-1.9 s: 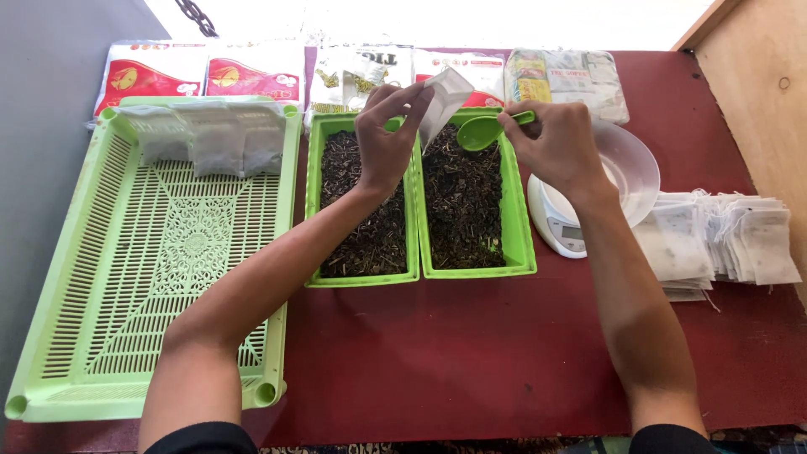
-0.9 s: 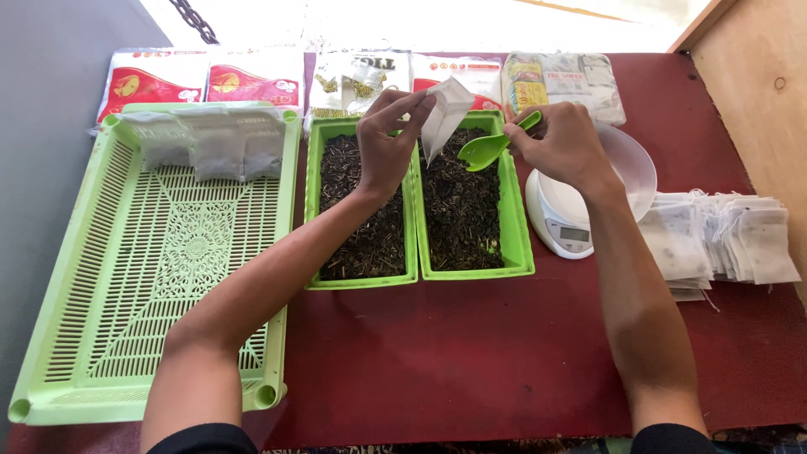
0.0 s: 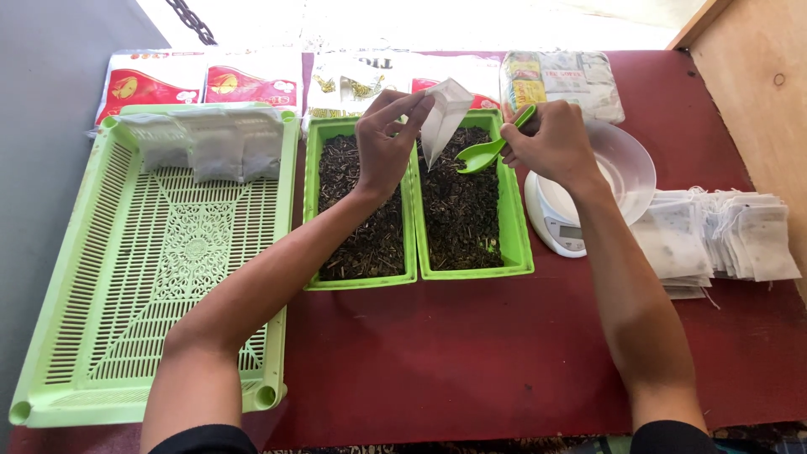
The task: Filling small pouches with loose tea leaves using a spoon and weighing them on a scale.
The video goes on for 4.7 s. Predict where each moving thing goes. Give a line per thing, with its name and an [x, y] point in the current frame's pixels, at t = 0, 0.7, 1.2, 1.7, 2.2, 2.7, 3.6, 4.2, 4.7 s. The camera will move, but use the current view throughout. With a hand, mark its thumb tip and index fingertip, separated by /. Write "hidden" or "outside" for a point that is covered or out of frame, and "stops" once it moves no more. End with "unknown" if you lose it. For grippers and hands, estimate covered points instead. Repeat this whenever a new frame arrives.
green plastic spoon: [490, 150] [495, 149] [523, 102] [510, 91] [514, 82] [496, 127] [485, 143] [484, 149] [483, 150]
white drawstring tea pouch: [443, 117] [445, 121] [460, 145] [460, 145] [457, 136] [444, 122] [444, 127] stops
left hand: [429, 102]/[427, 88] [431, 105]/[431, 92] [452, 130]/[450, 117] [450, 127]/[450, 115] [446, 121]/[446, 110] [433, 104]/[433, 92] [433, 106]/[435, 96] stops
right hand: [510, 132]/[502, 141] [517, 121]/[510, 131] [549, 77]/[545, 92] [529, 83]/[531, 85] [533, 80]/[536, 76] [514, 111]/[514, 112] [494, 134]/[496, 131] [499, 139]/[495, 137] [498, 138]/[494, 138]

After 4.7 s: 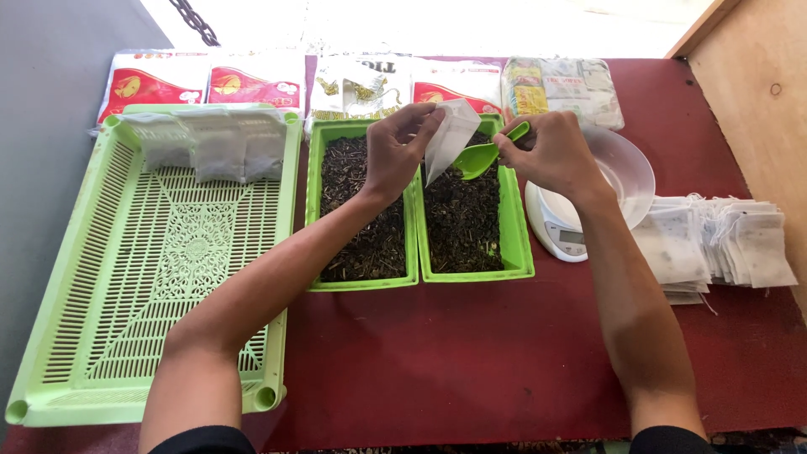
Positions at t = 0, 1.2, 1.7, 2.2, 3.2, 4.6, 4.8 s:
green plastic spoon: [485, 154] [535, 115] [526, 104] [521, 120] [490, 159] [519, 145] [519, 145]
white drawstring tea pouch: [449, 136] [455, 136] [460, 151] [459, 136] [442, 142] [452, 107] [456, 105]
left hand: [441, 114]/[441, 104] [446, 125]/[446, 115] [454, 131]/[454, 121] [448, 118]/[447, 106] [442, 119]/[446, 99] [450, 124]/[452, 118] [454, 121]/[455, 122]
right hand: [501, 142]/[497, 142] [550, 95]/[550, 103] [542, 89]/[544, 89] [536, 110]/[538, 108] [457, 167]/[450, 139] [461, 128]/[461, 122] [467, 128]/[469, 120]

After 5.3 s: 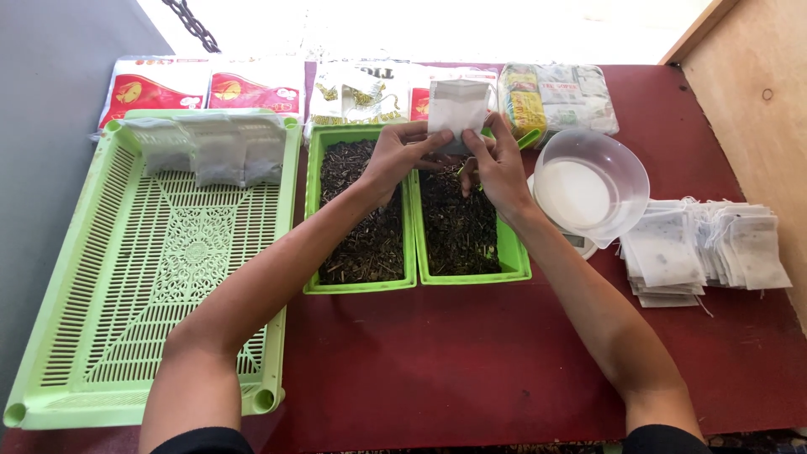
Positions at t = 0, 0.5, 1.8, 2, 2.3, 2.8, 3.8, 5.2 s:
white drawstring tea pouch: [456, 115] [454, 114] [467, 119] [469, 122] [470, 129] [469, 130] [463, 128] [450, 134]
left hand: [453, 132]/[452, 129] [452, 133]/[448, 120] [460, 139]/[462, 133] [457, 142]/[459, 136] [463, 147]/[462, 142] [458, 147]/[459, 144] [452, 131]/[454, 128] [438, 124]/[440, 120]
right hand: [467, 131]/[467, 131] [478, 122]/[478, 134] [458, 133]/[464, 119] [460, 140]/[465, 130] [456, 142]/[456, 138] [500, 117]/[488, 128] [484, 127]/[478, 130] [451, 147]/[455, 144]

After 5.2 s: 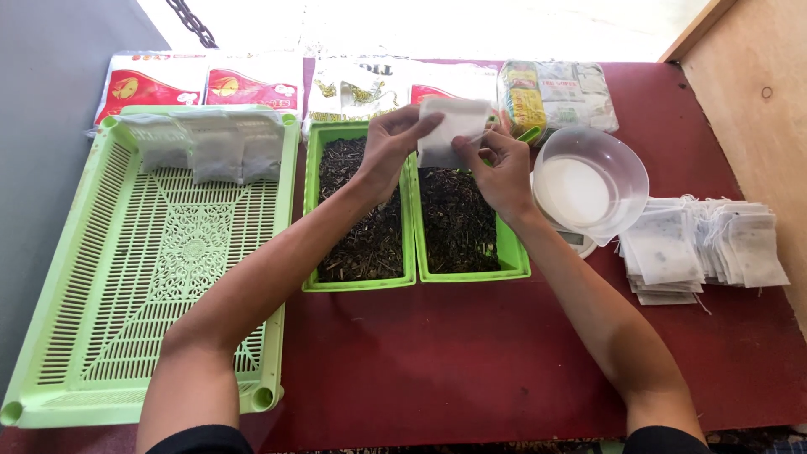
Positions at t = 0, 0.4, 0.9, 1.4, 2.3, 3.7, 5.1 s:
white drawstring tea pouch: [451, 131] [469, 112] [478, 134] [462, 105] [470, 130] [594, 151] [598, 171]
left hand: [439, 121]/[441, 117] [460, 138]/[462, 129] [464, 146]/[463, 141] [442, 117]/[444, 116] [461, 151]/[459, 143] [571, 157]/[555, 159] [566, 174]/[571, 171]
right hand: [452, 144]/[456, 141] [472, 128]/[471, 128] [501, 117]/[483, 123] [481, 123]/[478, 126] [479, 137]/[482, 137] [608, 151]/[616, 130] [651, 178]/[656, 159]

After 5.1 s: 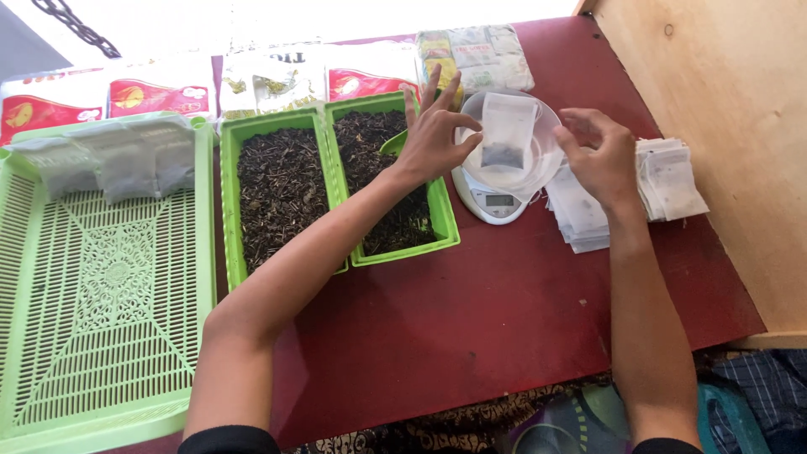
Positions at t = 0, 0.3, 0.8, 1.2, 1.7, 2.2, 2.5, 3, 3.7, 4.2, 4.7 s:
left hand: [480, 139]/[485, 135] [474, 130]/[472, 112] [459, 126]/[463, 126] [462, 127]/[463, 118] [461, 130]/[467, 110] [463, 129]/[466, 124] [468, 124]/[461, 103] [466, 126]/[458, 113] [466, 125]/[460, 114] [465, 126]/[461, 117] [466, 125]/[461, 101]
right hand: [556, 130]/[559, 111] [560, 135]/[556, 123] [557, 145]/[550, 127] [553, 141]/[549, 125] [553, 140]/[555, 116] [557, 142]/[551, 118] [557, 140]/[552, 119] [538, 203]/[547, 111] [501, 214]/[524, 110] [501, 214]/[513, 115] [533, 221]/[543, 106]

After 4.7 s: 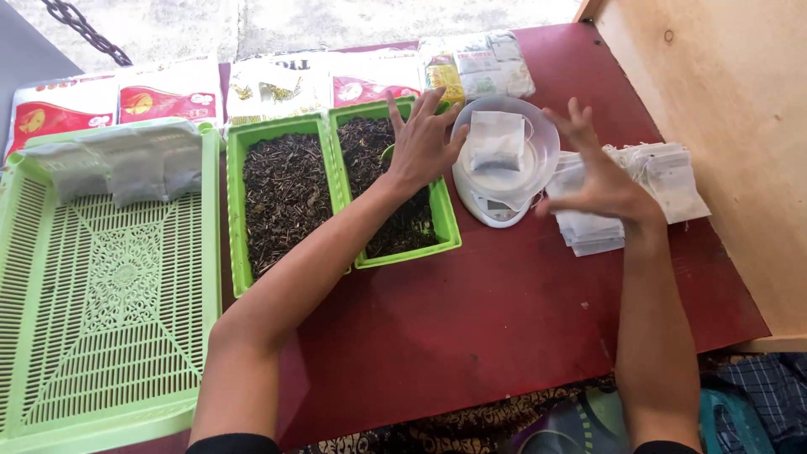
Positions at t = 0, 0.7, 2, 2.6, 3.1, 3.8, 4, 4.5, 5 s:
left hand: [468, 130]/[463, 107] [477, 137]/[483, 122] [476, 143]/[478, 141] [475, 143]/[477, 139] [470, 139]/[470, 108] [469, 135]/[472, 120] [470, 135]/[472, 122] [470, 137]/[472, 125] [503, 167]/[496, 163]
right hand: [534, 225]/[543, 112] [542, 136]/[532, 124] [557, 129]/[543, 117] [550, 131]/[547, 117] [553, 139]/[549, 139] [561, 136]/[549, 138] [560, 137]/[548, 138] [557, 136]/[550, 132] [529, 146]/[533, 146]

